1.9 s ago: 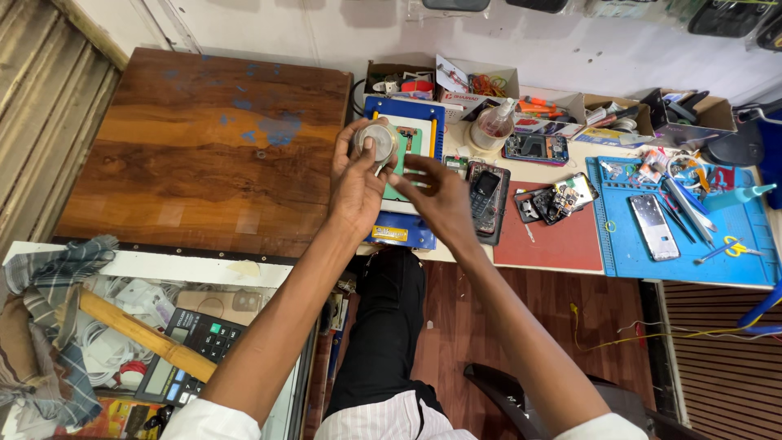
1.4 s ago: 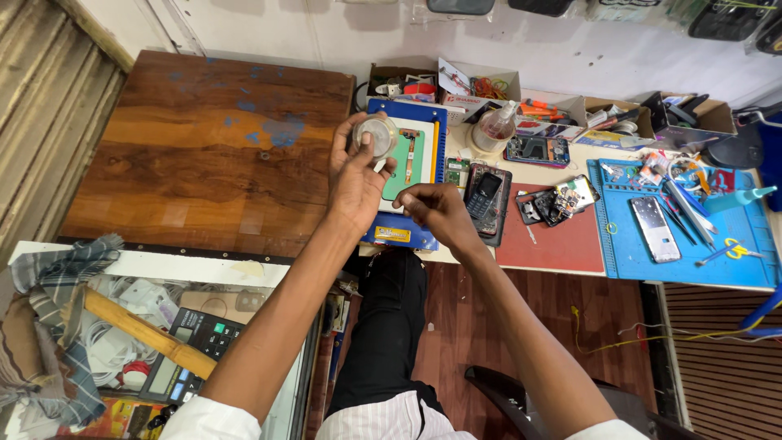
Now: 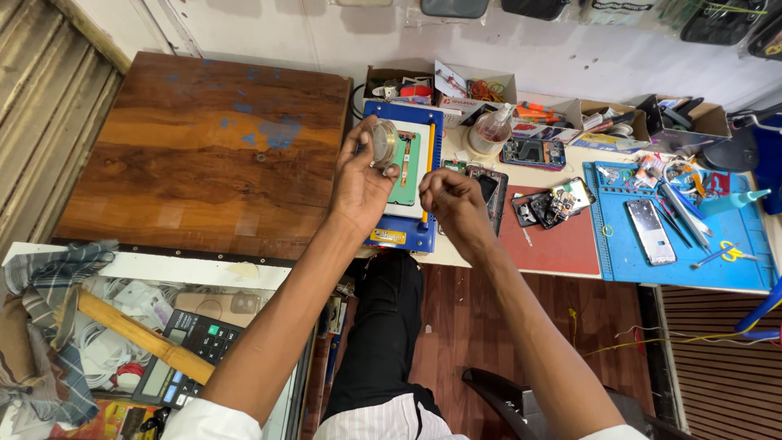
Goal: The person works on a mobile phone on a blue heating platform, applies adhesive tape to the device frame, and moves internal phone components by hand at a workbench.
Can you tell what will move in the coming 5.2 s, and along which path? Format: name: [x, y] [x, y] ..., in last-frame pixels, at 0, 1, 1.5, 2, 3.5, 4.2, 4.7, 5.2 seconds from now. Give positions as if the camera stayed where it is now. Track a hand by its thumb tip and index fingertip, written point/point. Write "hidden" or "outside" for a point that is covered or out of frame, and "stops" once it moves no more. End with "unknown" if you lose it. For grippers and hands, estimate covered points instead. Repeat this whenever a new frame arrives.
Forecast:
small round spool of thin wire: [382, 143] [379, 156] [376, 148] [377, 121] [353, 119] [353, 120] [361, 146] [352, 164]
left hand: [366, 131]/[372, 118] [387, 149]/[375, 137] [380, 146]/[370, 120] [398, 119]/[395, 107] [371, 130]/[361, 122] [374, 134]/[357, 118] [375, 149]/[362, 133] [363, 168]/[361, 159]
right hand: [431, 179]/[426, 188] [426, 163]/[421, 166] [484, 136]/[472, 137] [425, 149]/[426, 144] [413, 117]/[423, 122] [426, 141]/[438, 148] [453, 185]/[466, 201] [481, 157]/[467, 142]

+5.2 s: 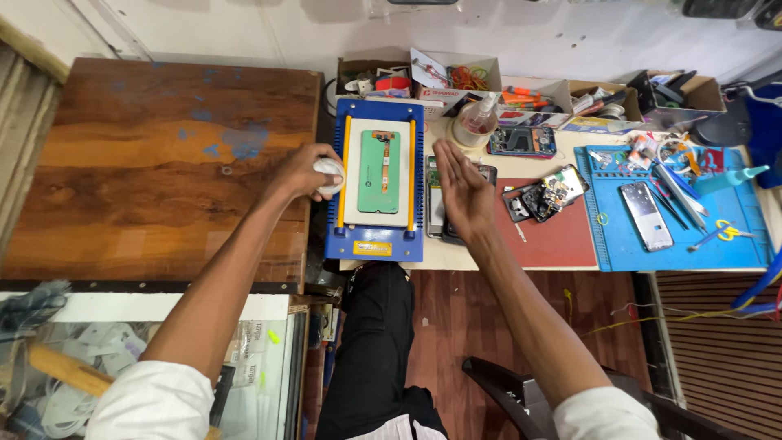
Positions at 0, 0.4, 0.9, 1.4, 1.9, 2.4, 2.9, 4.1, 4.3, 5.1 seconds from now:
small round spool of thin wire: [329, 176] [332, 187] [339, 174] [343, 166] [345, 166] [337, 160] [326, 174] [325, 195] [317, 202] [282, 237]
left hand: [340, 179]/[338, 169] [337, 197]/[347, 183] [350, 192]/[345, 180] [349, 185]/[349, 170] [353, 184]/[350, 170] [350, 173]/[347, 157] [340, 177]/[332, 155] [338, 201]/[342, 197] [329, 209]/[332, 204] [298, 240]/[299, 237]
right hand: [465, 163]/[450, 146] [413, 166]/[398, 140] [415, 183]/[411, 170] [413, 204]/[417, 198] [413, 213]/[419, 207] [410, 214]/[418, 212] [422, 239]/[428, 236] [482, 215]/[477, 216] [471, 221]/[469, 229] [429, 212]/[432, 233]

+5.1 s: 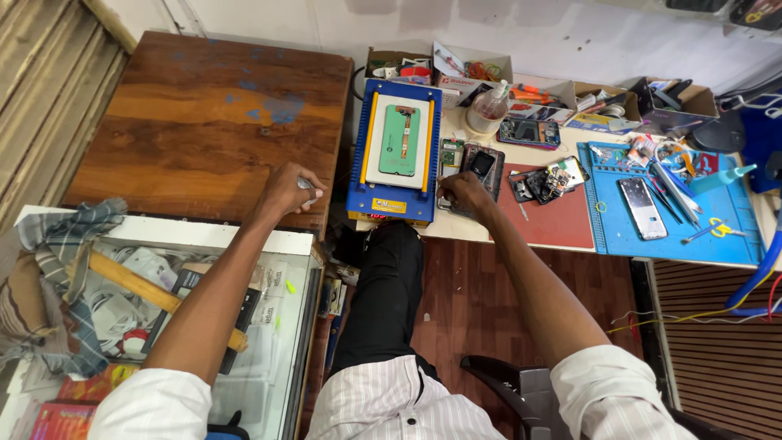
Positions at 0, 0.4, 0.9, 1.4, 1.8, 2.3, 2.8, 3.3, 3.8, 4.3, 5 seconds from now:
small round spool of thin wire: [307, 187] [294, 199] [314, 177] [339, 153] [340, 165] [319, 189] [306, 210] [299, 201] [307, 184] [325, 167] [346, 153]
left hand: [320, 192]/[321, 189] [308, 207]/[309, 203] [326, 184]/[326, 179] [353, 158]/[355, 155] [354, 170]/[355, 164] [333, 193]/[337, 186] [324, 212]/[325, 208] [312, 206]/[312, 203] [319, 189]/[319, 187] [336, 174]/[337, 172] [356, 160]/[358, 157]
right hand: [440, 177]/[441, 197] [432, 171]/[434, 188] [437, 199]/[444, 210] [452, 214]/[459, 230] [459, 208]/[462, 224] [443, 192]/[445, 207] [431, 178]/[436, 194] [428, 179]/[432, 196] [428, 196]/[433, 213] [433, 219]/[438, 235] [443, 242]/[451, 260]

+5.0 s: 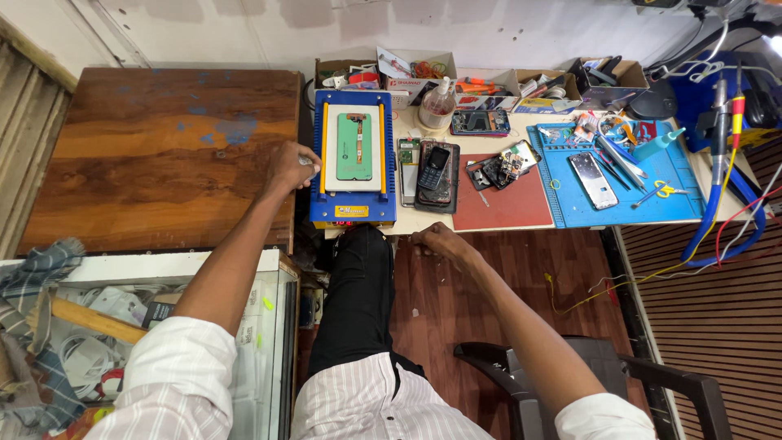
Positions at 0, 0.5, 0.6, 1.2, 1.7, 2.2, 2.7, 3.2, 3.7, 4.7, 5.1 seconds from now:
small round spool of thin wire: [305, 161] [302, 170] [300, 172] [286, 191] [273, 210] [263, 232] [260, 249] [248, 231] [255, 212] [279, 170] [296, 158]
left hand: [316, 167]/[318, 164] [314, 174]/[315, 171] [313, 177]/[314, 173] [299, 195]/[301, 191] [288, 215]/[288, 211] [279, 235]/[277, 233] [279, 253]/[278, 251] [265, 237]/[265, 234] [270, 218]/[269, 215] [291, 176]/[294, 174] [307, 163]/[308, 159]
right hand: [412, 237]/[422, 254] [408, 229]/[420, 244] [405, 225]/[417, 241] [401, 204]/[414, 222] [396, 188]/[407, 201] [385, 171]/[396, 184] [379, 160]/[386, 172] [378, 168]/[386, 176] [379, 186]/[391, 186] [387, 221]/[399, 222] [394, 246]/[401, 255]

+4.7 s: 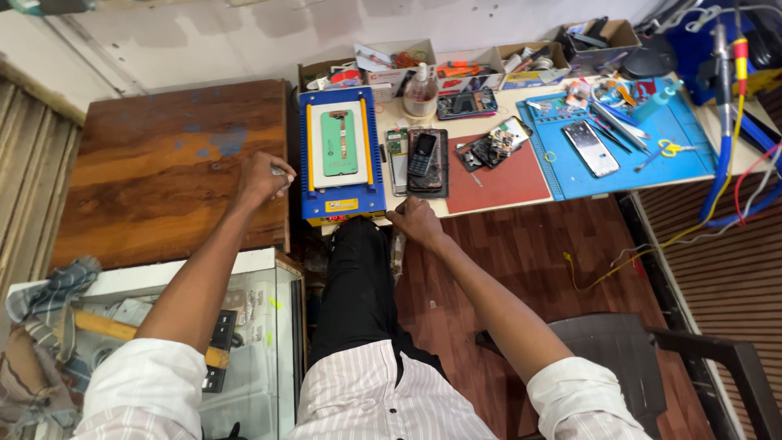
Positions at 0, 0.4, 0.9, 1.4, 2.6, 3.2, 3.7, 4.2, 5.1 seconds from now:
small round spool of thin wire: [279, 172] [294, 159] [292, 169] [272, 203] [260, 246] [264, 219] [279, 195] [294, 180] [301, 194]
left hand: [291, 177]/[293, 175] [305, 163]/[306, 160] [305, 173]/[307, 168] [287, 202]/[287, 196] [277, 244]/[276, 241] [277, 221]/[275, 218] [291, 197]/[292, 193] [306, 181]/[306, 179] [300, 181]/[312, 174]
right hand: [389, 213]/[401, 214] [395, 237]/[404, 246] [419, 215]/[419, 225] [402, 184]/[409, 195] [374, 173]/[381, 186] [377, 192]/[383, 198] [383, 220]/[388, 223] [391, 239]/[396, 245] [409, 310]/[412, 301]

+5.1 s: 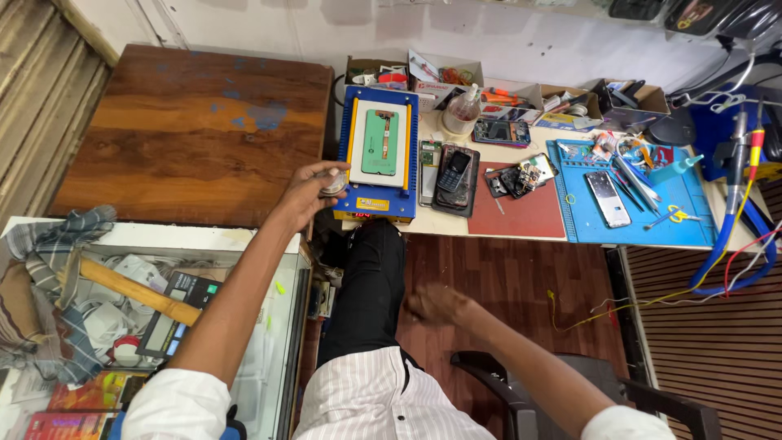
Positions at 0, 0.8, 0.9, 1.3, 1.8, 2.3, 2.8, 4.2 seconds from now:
small round spool of thin wire: [334, 185] [357, 165] [363, 164] [368, 166] [368, 176] [367, 194] [337, 165] [326, 98]
left hand: [336, 173]/[348, 167] [352, 156]/[357, 141] [360, 155]/[364, 141] [367, 156]/[366, 145] [362, 167]/[368, 161] [372, 181]/[380, 182] [335, 155]/[347, 150] [347, 111]/[340, 99]
right hand: [415, 317]/[419, 308] [394, 205]/[405, 174] [386, 197]/[391, 186] [400, 201]/[393, 210] [439, 175]/[445, 181] [420, 186]/[415, 190] [476, 169]/[477, 166] [402, 93]/[410, 96]

